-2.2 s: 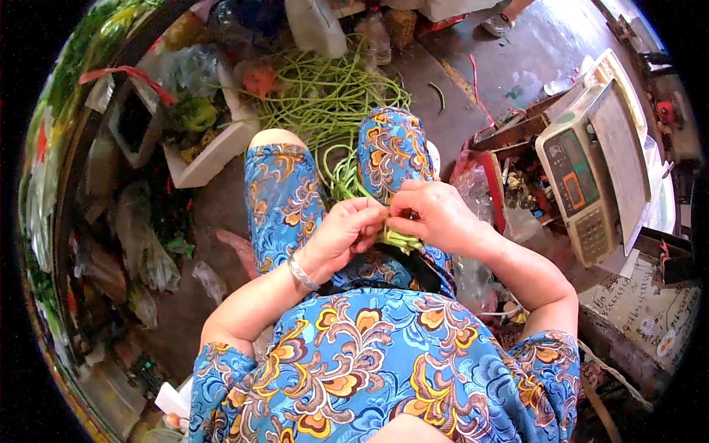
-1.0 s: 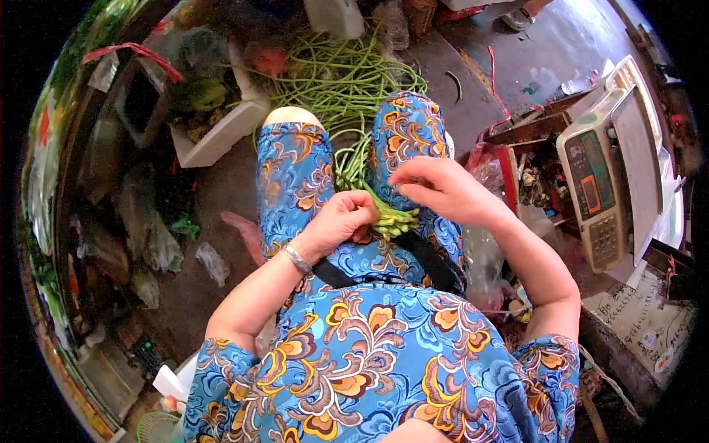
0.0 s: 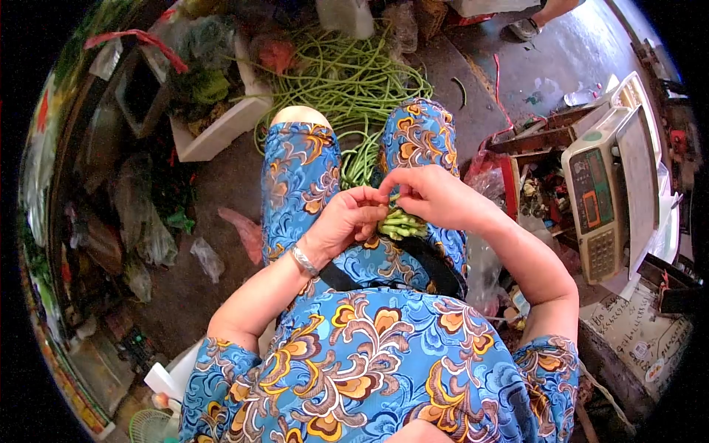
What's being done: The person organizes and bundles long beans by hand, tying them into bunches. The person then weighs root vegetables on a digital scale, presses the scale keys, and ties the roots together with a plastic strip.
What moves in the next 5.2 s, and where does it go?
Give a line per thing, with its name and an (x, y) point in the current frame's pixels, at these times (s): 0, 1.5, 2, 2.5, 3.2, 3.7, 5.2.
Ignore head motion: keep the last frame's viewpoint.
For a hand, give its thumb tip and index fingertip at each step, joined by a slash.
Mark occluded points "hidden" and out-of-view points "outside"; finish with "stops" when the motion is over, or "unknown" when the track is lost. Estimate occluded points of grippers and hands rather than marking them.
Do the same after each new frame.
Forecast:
bundle of long beans: (374, 190) (374, 196) (374, 196) (371, 197) (339, 131) hidden hidden
left hand: (385, 208)/(384, 203) (381, 220)/(385, 202) (379, 219)/(387, 197) (372, 225)/(382, 208) (348, 145)/(344, 101) unknown
right hand: (400, 202)/(392, 196) (394, 206)/(380, 190) (396, 209)/(389, 202) (395, 217)/(391, 208) (418, 144)/(416, 68) unknown

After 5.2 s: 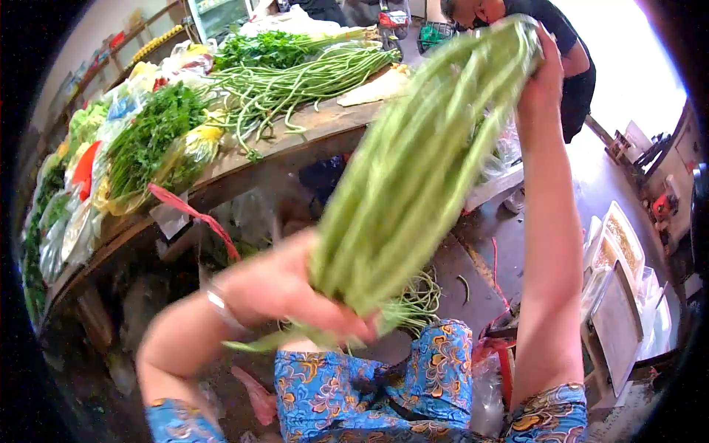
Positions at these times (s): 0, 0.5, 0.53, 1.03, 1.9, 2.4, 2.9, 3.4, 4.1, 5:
bundle of long beans: (415, 177) (321, 96) (323, 98) hidden hidden hidden hidden hidden hidden hidden
loose pile of long beans: (404, 301) (404, 301) (404, 301) (404, 301) (364, 266) (357, 254) (337, 241) (338, 250) (330, 247) (350, 241)
left hand: (361, 334)/(387, 280) (255, 122)/(271, 102) (255, 122)/(272, 101) (309, 216)/(331, 201) (349, 296)/(356, 270) (343, 290)/(345, 261) (320, 217)/(316, 199) (312, 326)/(318, 312) (322, 229)/(321, 224) (334, 292)/(348, 289)
right hand: (542, 29)/(514, 14) (424, 185)/(419, 182) (426, 195)/(420, 192) (430, 281)/(426, 280) (376, 302)/(374, 305) (363, 265)/(359, 267) (346, 238)/(346, 238) (391, 320)/(391, 317) (340, 222)/(339, 227) (387, 269)/(399, 261)

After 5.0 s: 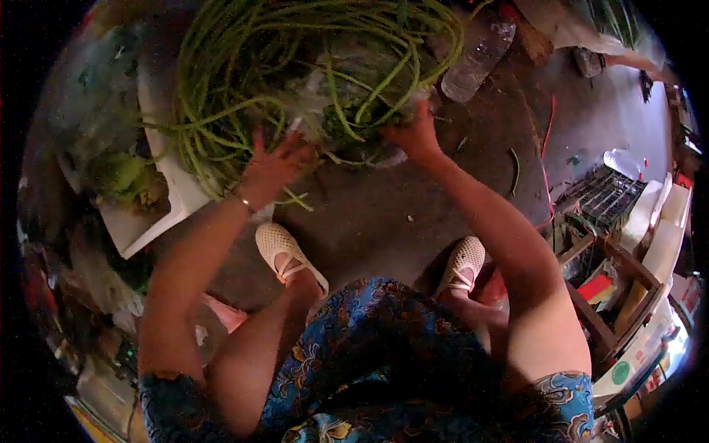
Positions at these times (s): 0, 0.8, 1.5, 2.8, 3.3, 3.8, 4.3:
loose pile of long beans: (305, 61) (295, 54) (296, 83) stops
whitish plastic bag: (277, 127) (250, 114) hidden hidden hidden hidden hidden
left hand: (279, 170)/(306, 159) (237, 147)/(276, 126) outside outside stops
right hand: (384, 120)/(406, 101) (403, 128)/(399, 104) outside/(569, 439) (561, 436)/(571, 429) (553, 423)/(569, 418) (561, 426)/(577, 421) (554, 428)/(571, 424)

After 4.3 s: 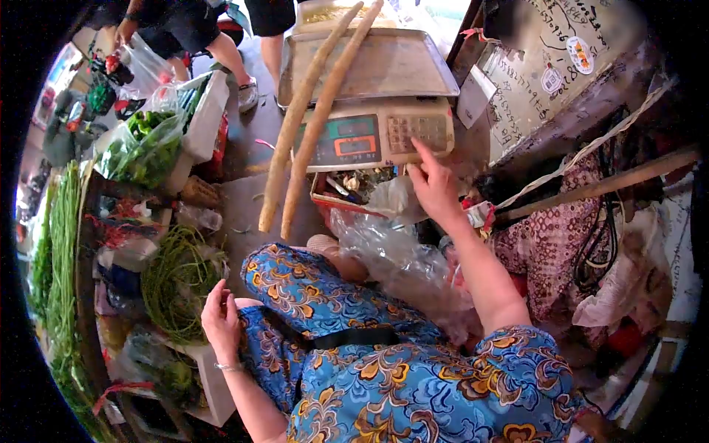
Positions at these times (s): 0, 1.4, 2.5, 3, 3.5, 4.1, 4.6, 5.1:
left hand: (229, 296)/(222, 281) (230, 296)/(224, 280) (231, 292)/(225, 277) (218, 225)/(229, 210) (254, 186)/(273, 171) (242, 213)/(273, 196) (253, 241)/(269, 225) (252, 245)/(268, 224)
right hand: (410, 168)/(413, 137) (367, 220)/(360, 202) (373, 222)/(368, 210) (356, 236)/(350, 225) (355, 242)/(351, 230) (355, 247)/(350, 244) (310, 300)/(322, 299) (305, 300)/(315, 297)

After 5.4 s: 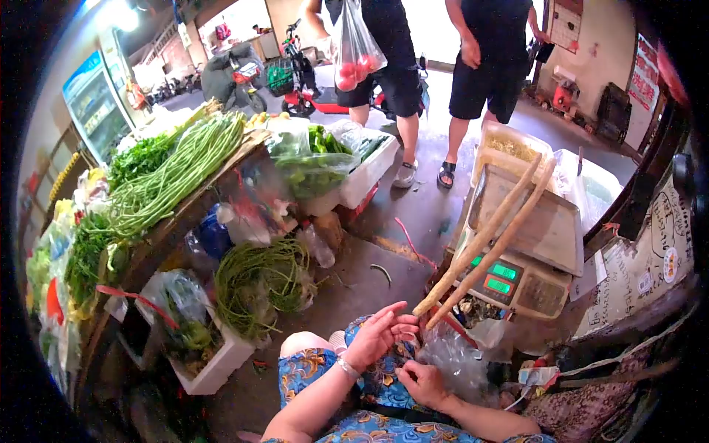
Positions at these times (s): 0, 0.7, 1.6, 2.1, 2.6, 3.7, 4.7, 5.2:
pair of long brown yams: (493, 236) (493, 236) (493, 236) (493, 236) (493, 236) (489, 248) (413, 322) (416, 299)
left hand: (389, 313)/(404, 304) (379, 316)/(364, 320) (389, 300)/(393, 294) (412, 266)/(429, 272) (433, 256)/(453, 268) (457, 255)/(476, 270) (316, 403)/(333, 378) (285, 366)/(287, 322)
right hand: (398, 372)/(404, 374) (397, 370)/(404, 373) (406, 371)/(409, 374) (410, 369)/(412, 371) (412, 368)/(415, 369) (415, 368)/(420, 372) (488, 268)/(458, 244) (487, 263)/(477, 268)

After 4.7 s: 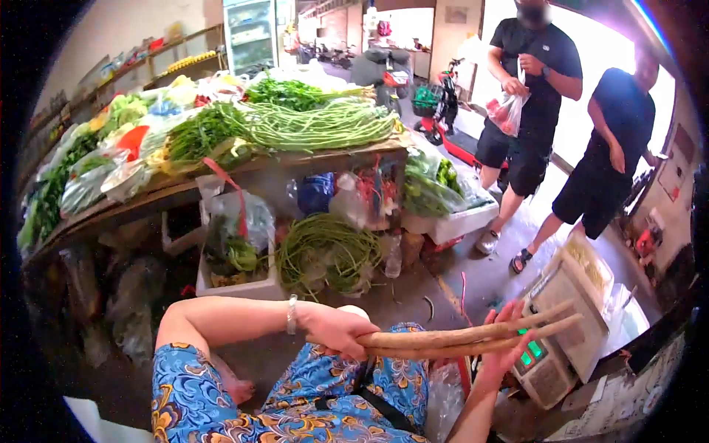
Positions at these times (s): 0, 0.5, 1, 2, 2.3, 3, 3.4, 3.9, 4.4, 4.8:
pair of long brown yams: (465, 340) (491, 314) (553, 271) (479, 307) (462, 306) (429, 317) (433, 323) (452, 324) (441, 337) (443, 343)
left hand: (361, 359)/(383, 349) (353, 318)/(381, 286) (417, 319)/(439, 274) (435, 292)/(439, 281) (428, 292)/(433, 281) (424, 313)/(432, 306) (435, 326)/(442, 324) (438, 333)/(465, 323) (442, 338)/(462, 323) (436, 344)/(454, 320)
right hand: (534, 330)/(523, 303) (551, 304)/(544, 305) (488, 274)/(492, 276) (439, 289)/(459, 269) (412, 319)/(426, 304) (432, 331)/(449, 300) (433, 346)/(448, 329) (438, 345)/(457, 334) (431, 346)/(446, 335) (432, 347)/(445, 334)

